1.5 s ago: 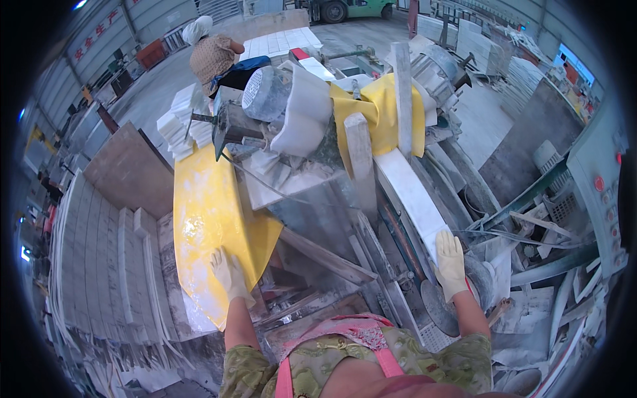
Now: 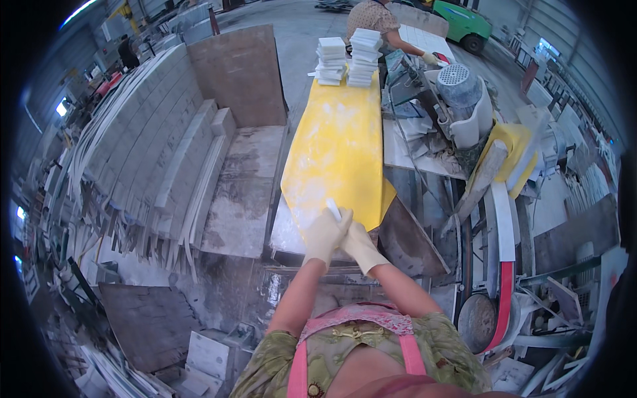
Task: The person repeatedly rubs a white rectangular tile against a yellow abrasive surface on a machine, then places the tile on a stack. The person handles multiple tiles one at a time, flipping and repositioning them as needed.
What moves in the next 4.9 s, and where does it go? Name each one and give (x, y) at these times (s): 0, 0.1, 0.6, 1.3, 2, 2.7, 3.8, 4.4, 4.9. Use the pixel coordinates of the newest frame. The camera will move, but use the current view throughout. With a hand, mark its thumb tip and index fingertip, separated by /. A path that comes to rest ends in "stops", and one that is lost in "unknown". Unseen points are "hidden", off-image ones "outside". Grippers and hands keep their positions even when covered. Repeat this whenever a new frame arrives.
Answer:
small white rectangular tile: (333, 209) (335, 207) (323, 203) (317, 199) (319, 197) hidden (321, 196) stops
left hand: (348, 210)/(331, 219) (347, 212)/(329, 217) (334, 209)/(321, 214) (328, 203)/(314, 205) (328, 204)/(314, 204) unknown
right hand: (327, 222)/(337, 215) (331, 234)/(338, 215) (484, 248)/(487, 241) (493, 263)/(502, 253) (494, 264)/(503, 256) (493, 268)/(502, 260) (493, 274)/(502, 267) stops

